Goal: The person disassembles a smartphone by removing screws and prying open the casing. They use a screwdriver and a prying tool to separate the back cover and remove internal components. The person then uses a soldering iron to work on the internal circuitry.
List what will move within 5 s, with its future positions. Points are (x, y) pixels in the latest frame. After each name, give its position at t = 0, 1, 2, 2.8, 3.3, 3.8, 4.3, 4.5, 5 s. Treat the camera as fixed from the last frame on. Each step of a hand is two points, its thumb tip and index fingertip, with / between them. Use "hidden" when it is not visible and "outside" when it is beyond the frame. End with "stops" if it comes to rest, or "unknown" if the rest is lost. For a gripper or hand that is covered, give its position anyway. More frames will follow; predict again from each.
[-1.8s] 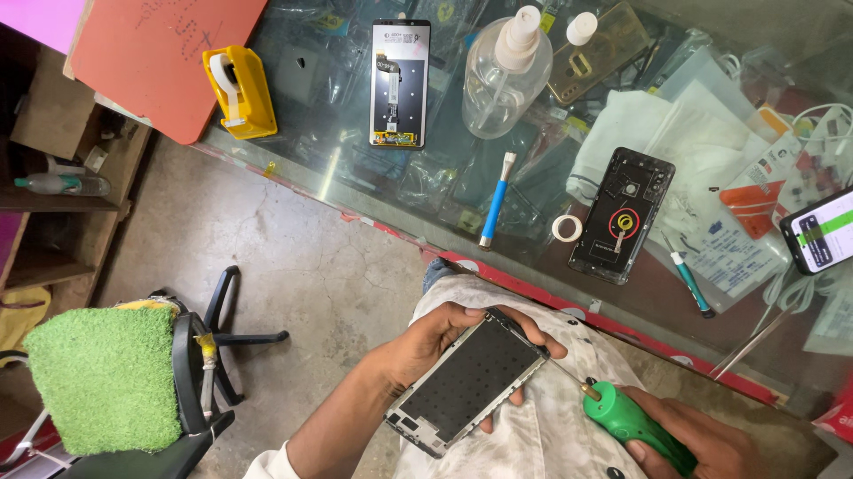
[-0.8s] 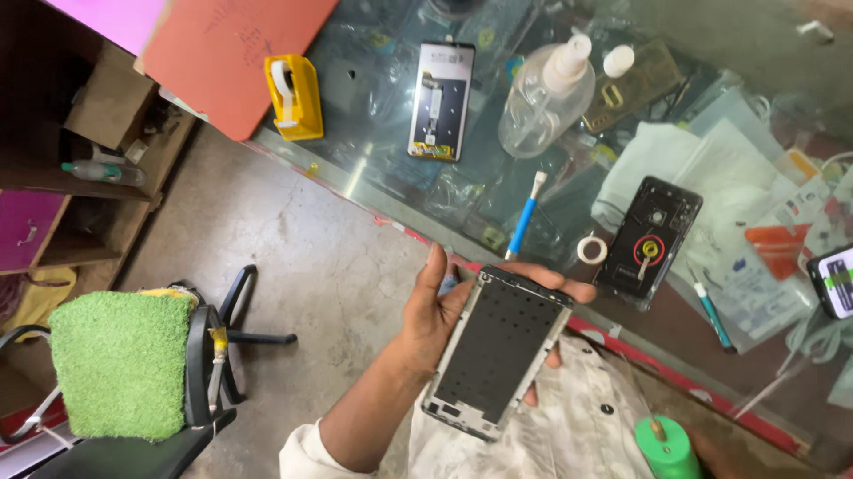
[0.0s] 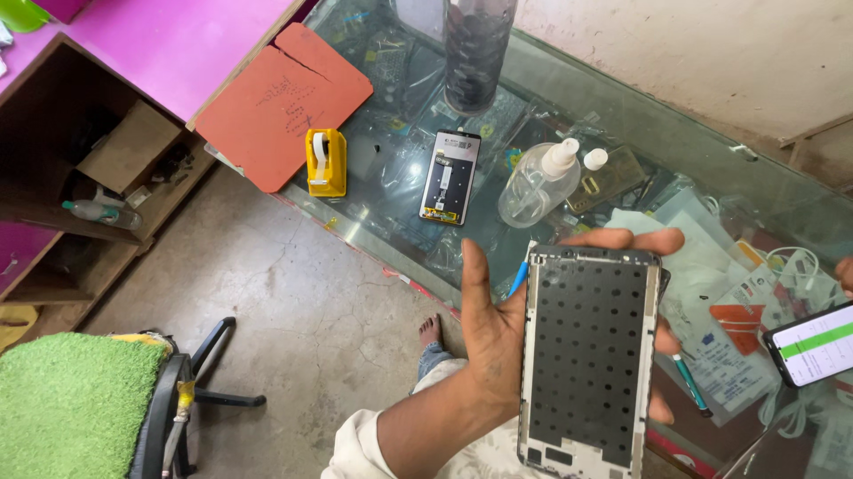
black and silver phone frame: (589, 365) (570, 345) (583, 370) (530, 344) (521, 368) (528, 374) (532, 380) stops
green rotary tool with metal tip: hidden (688, 426) (706, 437) (687, 434) (627, 436) (622, 434) (622, 436) (619, 437) (615, 442)
left hand: (457, 243)/(608, 250) (469, 243)/(595, 240) (484, 271)/(613, 284) (473, 274)/(563, 261) (470, 296)/(567, 293) (464, 312)/(561, 301) (466, 316)/(563, 306) stops
right hand: (665, 455)/(660, 417) (786, 404)/(770, 377) outside (628, 404)/(613, 384) (614, 431)/(607, 393) (619, 448)/(613, 397) (624, 452)/(612, 398) (623, 456)/(611, 404) (620, 461)/(623, 415)

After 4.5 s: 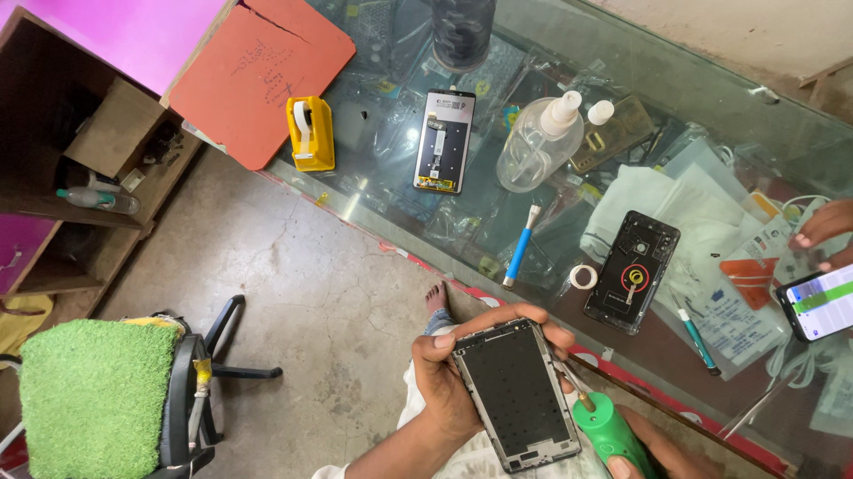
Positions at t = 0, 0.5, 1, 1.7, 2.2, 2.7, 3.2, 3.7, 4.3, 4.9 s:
black and silver phone frame: (516, 394) (516, 393) (515, 393) (514, 391) (484, 339) (501, 387) (501, 390) (504, 392) stops
left hand: (441, 331)/(543, 313) (442, 331)/(541, 315) (439, 329)/(540, 312) (437, 328)/(538, 292) (461, 348)/(502, 282) (429, 326)/(531, 308) (428, 324)/(534, 314) (431, 327)/(539, 316) stops
right hand: (614, 452)/(600, 399) (611, 455)/(612, 407) (615, 453)/(613, 403) (615, 461)/(608, 406) (613, 460)/(620, 411) stops

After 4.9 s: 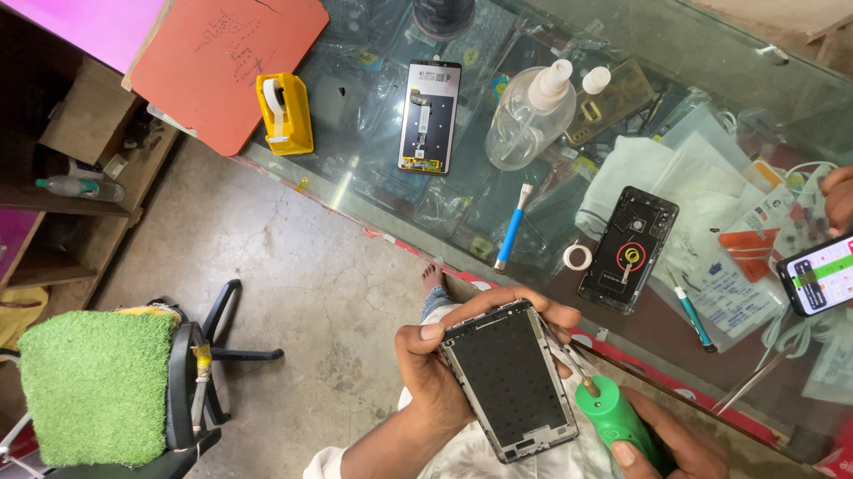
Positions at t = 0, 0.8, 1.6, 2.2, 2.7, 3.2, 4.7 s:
black and silver phone frame: (508, 381) (504, 369) (491, 372) (495, 377) stops
left hand: (428, 316)/(543, 298) (419, 318)/(531, 285) (412, 324)/(510, 291) (421, 324)/(527, 301) (416, 325)/(518, 294) (414, 328)/(516, 296) (424, 344)/(528, 302)

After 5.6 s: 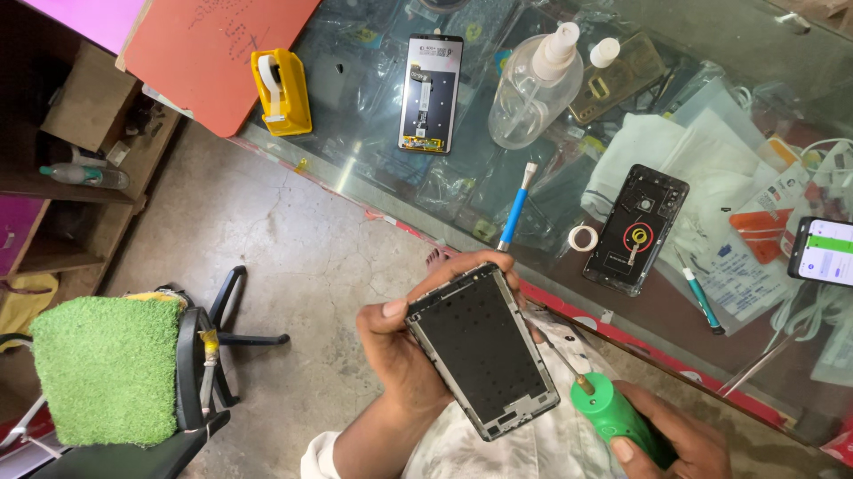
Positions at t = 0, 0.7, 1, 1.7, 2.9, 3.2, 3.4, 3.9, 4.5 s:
black and silver phone frame: (481, 350) (475, 342) (473, 343) (496, 349) (508, 351) (508, 350) (506, 348) stops
left hand: (391, 301)/(505, 258) (384, 288)/(497, 242) (389, 288)/(505, 249) (412, 299)/(523, 255) (421, 309)/(540, 260) (420, 307)/(536, 261) (418, 307)/(536, 260) stops

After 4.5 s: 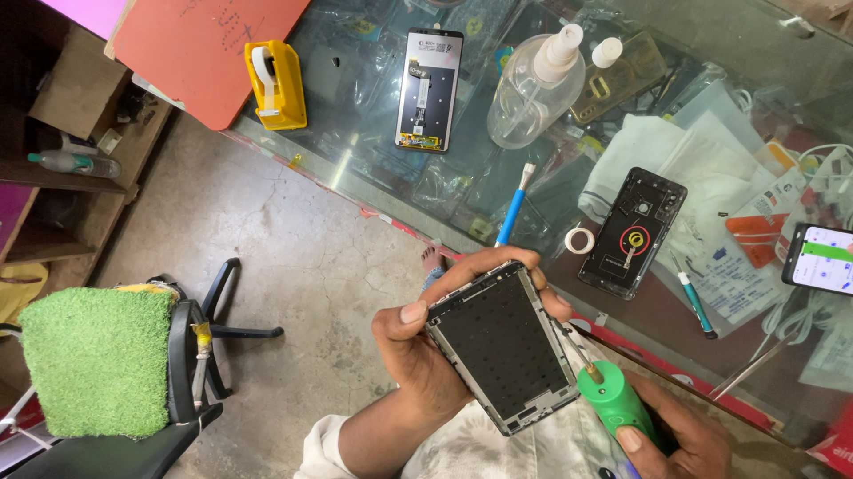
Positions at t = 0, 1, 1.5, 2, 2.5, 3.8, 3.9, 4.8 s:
black and silver phone frame: (501, 347) (482, 335) (479, 339) (479, 339) (481, 341) (469, 343) (465, 343) (441, 324)
left hand: (412, 305)/(534, 255) (380, 292)/(501, 236) (374, 294)/(494, 235) (374, 297)/(493, 236) (375, 300)/(494, 240) (369, 298)/(496, 243) (370, 294)/(498, 239) (343, 261)/(480, 219)

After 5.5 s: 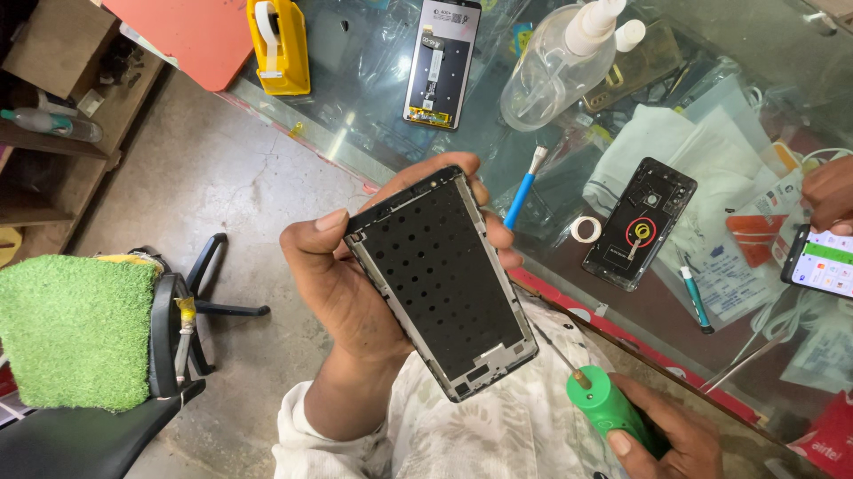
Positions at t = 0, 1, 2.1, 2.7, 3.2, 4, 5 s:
black and silver phone frame: (441, 282) (426, 245) (546, 373) (522, 397) (559, 385) (551, 342) (561, 339)
green rotary tool with metal tip: (606, 408) (619, 409) (627, 390) (637, 380) (680, 375) (694, 415) (755, 462)
left hand: (323, 209)/(465, 167) (268, 207)/(405, 139) (441, 376)/(491, 273) (536, 326)/(603, 363) (580, 338)/(617, 328) (562, 298)/(602, 288) (570, 292)/(615, 289)
right hand: (618, 433)/(622, 381) (626, 438)/(628, 380) (581, 418)/(597, 379) (605, 415)/(612, 354) (647, 395)/(658, 344) (709, 461)/(661, 388) outside/(708, 425)

